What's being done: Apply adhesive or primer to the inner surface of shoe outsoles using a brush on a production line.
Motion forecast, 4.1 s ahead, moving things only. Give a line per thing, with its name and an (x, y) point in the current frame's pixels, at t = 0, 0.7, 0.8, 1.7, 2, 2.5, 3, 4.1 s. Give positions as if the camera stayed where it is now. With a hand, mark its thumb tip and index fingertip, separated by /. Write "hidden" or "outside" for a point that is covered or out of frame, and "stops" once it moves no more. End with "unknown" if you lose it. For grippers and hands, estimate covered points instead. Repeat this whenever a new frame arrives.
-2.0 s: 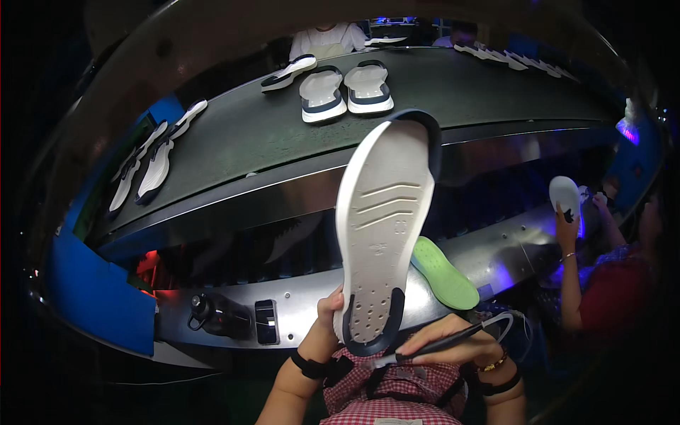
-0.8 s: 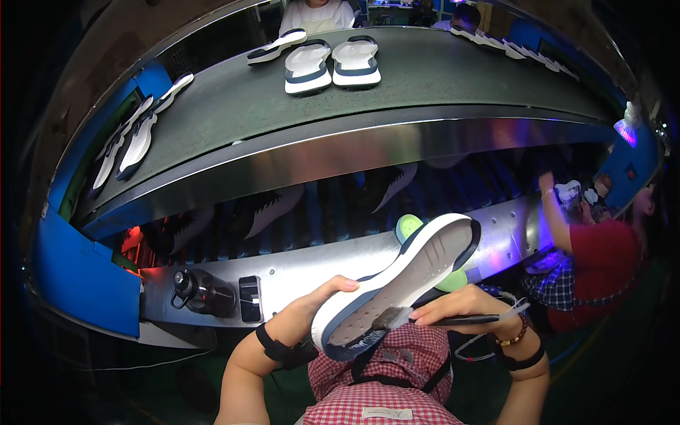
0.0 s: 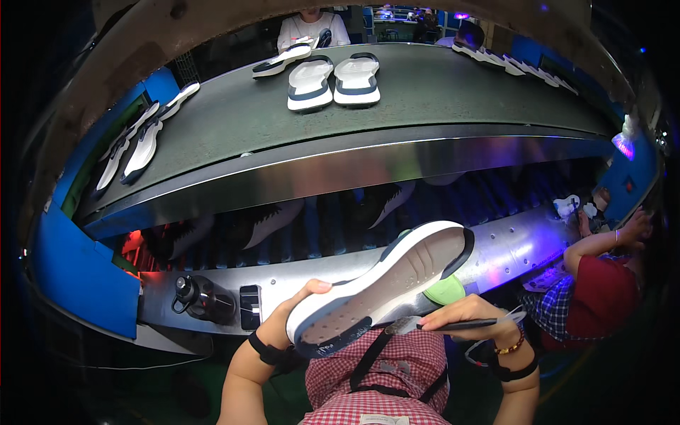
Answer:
white and navy shoe outsole: (380, 291) (360, 294) (367, 301) (342, 280) (355, 287) (340, 274) (335, 267) (341, 203)
black-handled glue brush with tube: (446, 325) (419, 305) (415, 305) (407, 349) (415, 306) (426, 338) (441, 324) (451, 304)
left hand: (324, 284)/(350, 291) (354, 266)/(392, 269) (354, 270)/(391, 277) (283, 272)/(332, 245) (288, 274)/(353, 244) (267, 274)/(333, 227) (256, 276)/(324, 210) (289, 264)/(349, 217)
right hand: (440, 328)/(430, 320) (408, 312)/(405, 303) (404, 310)/(400, 301) (396, 346)/(393, 337) (404, 317)/(398, 300) (411, 348)/(403, 338) (427, 335)/(420, 325) (455, 310)/(448, 298)

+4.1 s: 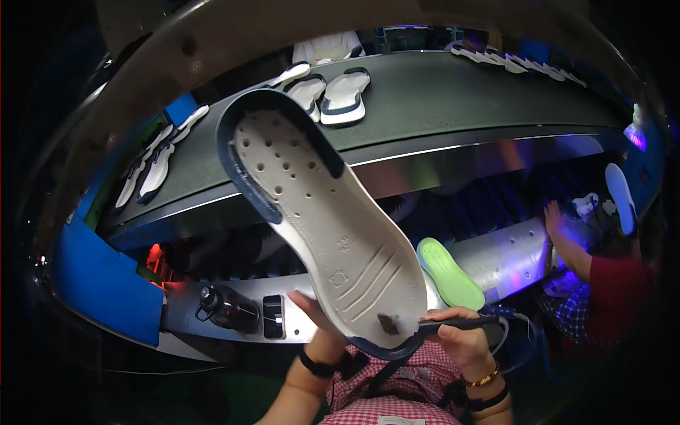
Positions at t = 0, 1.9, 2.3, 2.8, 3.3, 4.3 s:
white and navy shoe outsole: (327, 225) (439, 290) (429, 304) (425, 305) (423, 298) (417, 267)
black-handled glue brush with tube: (439, 324) (440, 350) (460, 347) (468, 330) (482, 307) (426, 302)
left hand: (279, 282)/(336, 238) (402, 283)/(421, 292) (404, 294)/(416, 304) (395, 298)/(401, 311) (389, 298)/(397, 309) (389, 278)/(409, 282)
right hand: (442, 331)/(436, 318) (438, 356)/(427, 349) (457, 351)/(442, 349) (475, 331)/(458, 333) (487, 313)/(472, 308) (422, 306)/(427, 286)

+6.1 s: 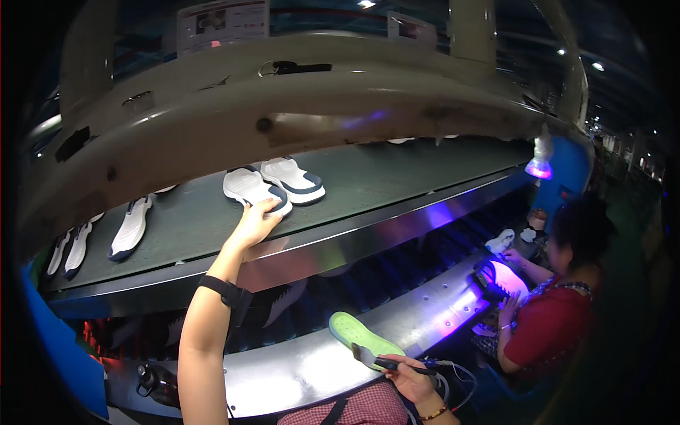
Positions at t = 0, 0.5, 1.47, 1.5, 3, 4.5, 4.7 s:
white and navy shoe outsole: (255, 191) (238, 246) (342, 357) (342, 357) (331, 356) (247, 332) (249, 331)
black-handled glue brush with tube: (391, 363) (412, 358) (386, 355) (385, 353) (350, 379) (368, 387) (373, 374)
left hand: (280, 214)/(278, 204) (187, 276)/(193, 265) (298, 370)/(338, 359) (307, 369)/(342, 359) (287, 353)/(330, 336) (221, 355)/(263, 317) (220, 350)/(253, 312)
right hand: (401, 366)/(387, 356) (408, 365)/(405, 352) (377, 363)/(370, 352) (377, 360)/(371, 350) (339, 387)/(329, 377) (359, 395)/(346, 387) (365, 383)/(356, 374)

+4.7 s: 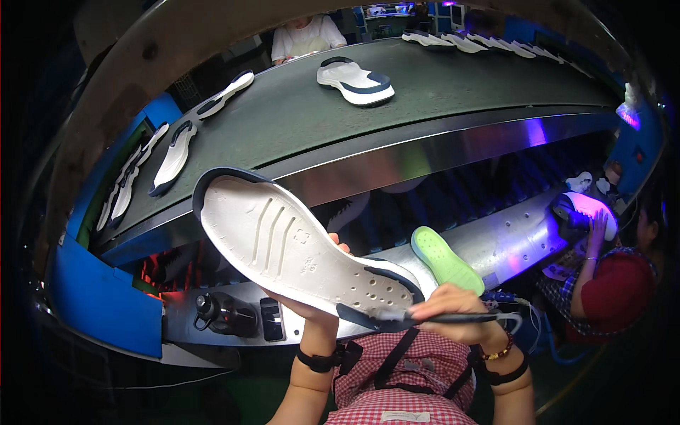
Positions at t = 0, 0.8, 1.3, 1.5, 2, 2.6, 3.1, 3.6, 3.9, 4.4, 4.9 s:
white and navy shoe outsole: (300, 255) (322, 218) (423, 240) (438, 265) (431, 301) (413, 301) (400, 291) (398, 307) (385, 296) (376, 292) (362, 283)
black-handled glue brush with tube: (436, 318) (437, 310) (438, 342) (440, 338) (460, 346) (466, 328) (471, 323) (441, 306) (425, 329) (429, 330) (466, 333)
left hand: (260, 277)/(305, 229) (309, 298)/(363, 239) (362, 295)/(401, 282) (388, 294)/(413, 296) (389, 302)/(416, 314) (359, 294)/(390, 304) (325, 284)/(358, 289) (357, 282)/(403, 276) (342, 282)/(383, 265) (315, 288)/(380, 255) (286, 294)/(352, 239)
right hand: (424, 328)/(417, 315) (434, 322)/(428, 304) (430, 356)/(416, 350) (434, 352)/(421, 345) (462, 356)/(445, 354) (467, 338)/(455, 334) (466, 334)/(458, 325) (430, 313)/(426, 305) (412, 328)/(410, 320) (417, 335)/(414, 328) (447, 348)/(440, 338)

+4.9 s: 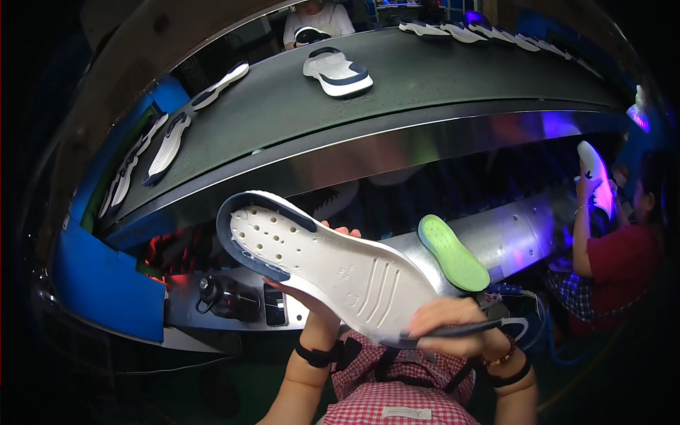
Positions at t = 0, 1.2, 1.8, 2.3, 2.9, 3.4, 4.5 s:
white and navy shoe outsole: (335, 271) (347, 214) (377, 197) (436, 232) (440, 268) (430, 281) (414, 270)
black-handled glue brush with tube: (444, 331) (453, 303) (433, 325) (449, 316) (458, 322) (478, 315) (500, 278)
left hand: (260, 278)/(326, 225) (278, 252)/(333, 209) (318, 272)/(367, 247) (373, 259)/(402, 257) (406, 264)/(424, 276) (407, 274)/(420, 285) (370, 274)/(383, 283)
right hand: (422, 346)/(415, 334) (452, 317)/(445, 304) (420, 338)/(410, 325) (440, 331)/(428, 320) (459, 334)/(441, 332) (482, 319)/(460, 322) (495, 286)/(483, 279)

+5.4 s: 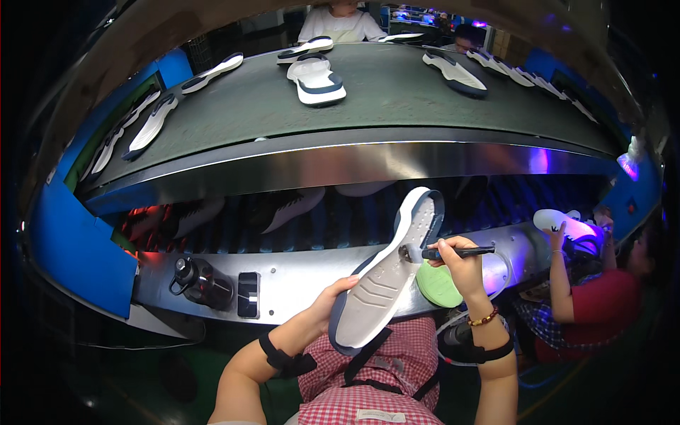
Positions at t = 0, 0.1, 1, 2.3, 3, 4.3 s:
white and navy shoe outsole: (387, 271) (386, 273) (294, 120) (249, 89) stops
white and navy shoe outsole: (316, 80) (316, 80) hidden (311, 166) (366, 261) (407, 265)
black-handled glue brush with tube: (448, 252) (453, 245) (460, 294) (479, 286) (454, 278) (431, 318)
left hand: (356, 278)/(377, 284) (353, 277)/(375, 281) (236, 140)/(283, 121) (260, 240)/(314, 209) (328, 290)/(373, 262) (350, 264)/(402, 253)
right hand: (440, 244)/(435, 247) (443, 240)/(440, 239) (492, 286)/(476, 287) (476, 290)/(475, 277) (452, 280)/(445, 267) (419, 320)/(412, 306)

